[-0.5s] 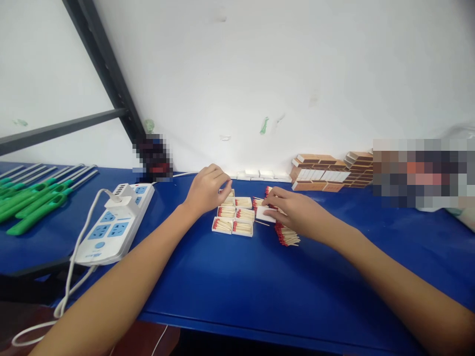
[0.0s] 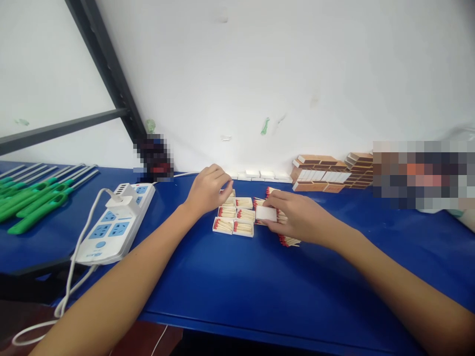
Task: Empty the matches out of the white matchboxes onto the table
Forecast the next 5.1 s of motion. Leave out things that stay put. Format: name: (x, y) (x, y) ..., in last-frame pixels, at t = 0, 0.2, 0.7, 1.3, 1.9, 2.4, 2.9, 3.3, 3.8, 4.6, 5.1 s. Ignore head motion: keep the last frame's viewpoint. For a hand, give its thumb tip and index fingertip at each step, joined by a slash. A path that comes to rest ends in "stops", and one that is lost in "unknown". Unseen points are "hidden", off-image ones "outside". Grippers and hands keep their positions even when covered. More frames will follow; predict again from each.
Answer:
white matchbox tray: (266, 214) (272, 202) (248, 169) (237, 174) stops
white matchbox tray: (243, 203) (243, 203) (243, 203) (243, 203) (250, 188) (256, 189) (257, 191) (259, 195) (259, 193) (227, 174) (226, 171)
left hand: (231, 181)/(231, 185) (231, 181)/(231, 185) (229, 180)/(228, 184) (226, 180)/(225, 184) (226, 178)/(225, 184) (226, 180)/(225, 184) (227, 180)/(226, 185) (228, 180)/(226, 185) (228, 180)/(226, 185) (215, 168)/(217, 174) (216, 170)/(217, 176)
right hand: (266, 220)/(266, 212) (269, 209)/(262, 194) (248, 174)/(255, 175) (242, 179)/(242, 179) (251, 185)/(248, 186) (250, 187)/(251, 186) (253, 193)/(255, 190) (256, 198)/(261, 194) (256, 197)/(253, 189) (221, 174)/(222, 176) unknown

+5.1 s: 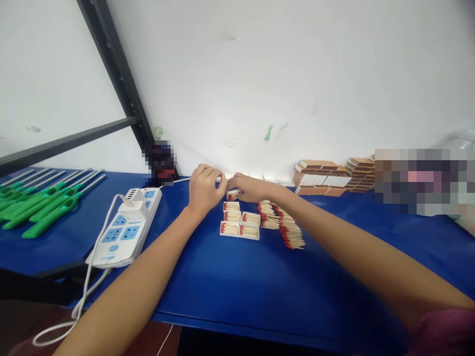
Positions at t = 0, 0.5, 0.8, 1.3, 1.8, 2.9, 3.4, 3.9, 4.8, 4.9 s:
white matchbox tray: (237, 194) (241, 192) (248, 196) (249, 203) (287, 196) (310, 198) (311, 199) (312, 198) (281, 169) (281, 170)
left hand: (222, 175)/(223, 180) (224, 175)/(224, 180) (226, 186)/(224, 190) (220, 199)/(223, 199) (231, 193)/(229, 196) (245, 208)/(241, 209) (253, 204)/(249, 206) (245, 209)/(237, 210) (246, 206)/(237, 207) (246, 205)/(237, 207)

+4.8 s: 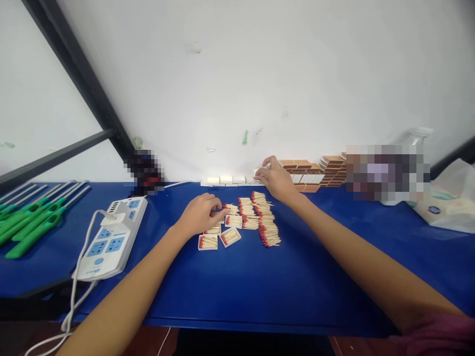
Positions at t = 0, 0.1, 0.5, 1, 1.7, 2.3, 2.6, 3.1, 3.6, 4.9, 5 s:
white matchbox tray: (233, 221) (233, 221) (233, 221) (233, 221) (233, 221) (237, 223) (238, 224) (233, 226) (235, 218) (232, 197) (232, 197)
white matchbox tray: (230, 236) (230, 236) (230, 236) (230, 236) (230, 238) (234, 244) (235, 248) stops
left hand: (227, 210)/(220, 212) (227, 210)/(219, 212) (228, 211)/(221, 212) (226, 210)/(219, 211) (229, 209)/(223, 208) (235, 225)/(231, 225) (237, 231)/(231, 228) (237, 235)/(237, 222) (237, 224)/(240, 204) (232, 218)/(230, 196) (232, 217)/(229, 196)
right hand: (256, 176)/(257, 178) (256, 175)/(258, 177) (259, 176)/(261, 177) (261, 177)/(261, 177) (236, 250)/(233, 238) (236, 253)/(238, 239) (237, 234)/(236, 224) (235, 236)/(239, 232) (249, 208)/(245, 206) (234, 191)/(234, 193) (234, 192)/(234, 193)

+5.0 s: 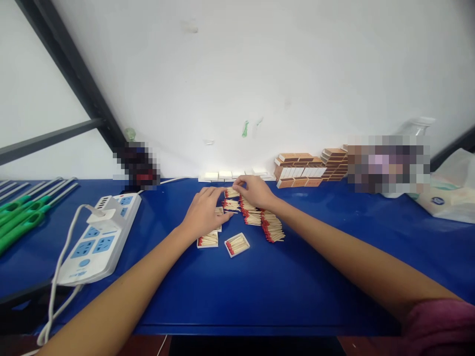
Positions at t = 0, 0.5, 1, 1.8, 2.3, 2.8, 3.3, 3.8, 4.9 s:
white matchbox tray: (232, 192) (231, 197) (231, 200) (243, 171) stops
white matchbox tray: (237, 244) (237, 244) (237, 244) (237, 244) (237, 244) (237, 233) (233, 229) (227, 223) (233, 219)
left hand: (231, 212)/(229, 191) (230, 212)/(227, 191) (231, 211)/(227, 191) (230, 204)/(222, 185) (221, 194)/(218, 183) (225, 197)/(225, 192) (225, 198)/(225, 203) stops
right hand: (233, 187)/(233, 188) (234, 199)/(234, 195) (233, 206)/(234, 199) (244, 173)/(247, 173) (240, 191)/(239, 188) (237, 245)/(234, 235) (234, 239)/(226, 227) (229, 226)/(229, 223) (231, 227)/(227, 216)

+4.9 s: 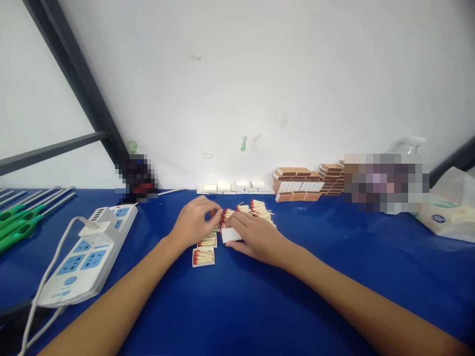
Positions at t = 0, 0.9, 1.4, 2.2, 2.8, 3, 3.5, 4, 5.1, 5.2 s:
white matchbox tray: (232, 234) (229, 224) (234, 218) (231, 221) (235, 213) (229, 200) (229, 182) stops
left hand: (221, 210)/(221, 214) (235, 225)/(230, 220) (233, 221)/(224, 226) (227, 209)/(214, 229) (232, 210)/(222, 219) (226, 205)/(221, 201) (230, 183)/(222, 184) (221, 218)/(213, 211) (217, 224)/(210, 220) (217, 226)/(209, 220)
right hand: (229, 242)/(225, 230) (236, 226)/(234, 225) (236, 224)/(233, 215) (238, 227)/(226, 214) (240, 219)/(237, 202) (258, 208)/(258, 198) (264, 201)/(266, 204) (262, 204)/(267, 210) (261, 208)/(266, 216) (261, 208)/(266, 216)

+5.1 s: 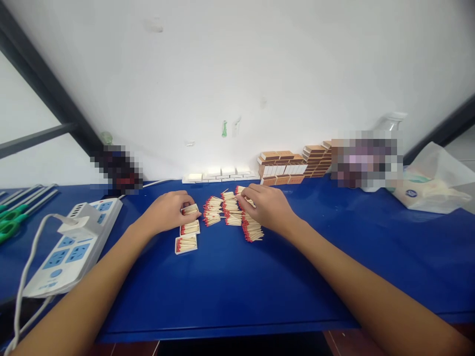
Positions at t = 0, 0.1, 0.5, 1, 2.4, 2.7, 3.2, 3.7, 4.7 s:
white matchbox tray: (190, 211) (190, 210) (193, 205) (212, 221) (213, 222) (212, 219) (211, 216) (212, 204) (199, 173)
left hand: (200, 213)/(194, 210) (200, 215)/(193, 209) (202, 211)/(198, 206) (221, 229)/(221, 214) (213, 213)/(207, 214) (215, 229)/(210, 217) (212, 225)/(210, 214) (215, 212)/(215, 200) (199, 166)/(194, 167)
right hand: (240, 195)/(247, 202) (241, 195)/(247, 202) (236, 200)/(239, 201) (222, 228)/(222, 223) (218, 221)/(221, 217) (219, 219)/(221, 215) (221, 224)/(219, 211) (220, 212)/(222, 199) (215, 228)/(215, 227)

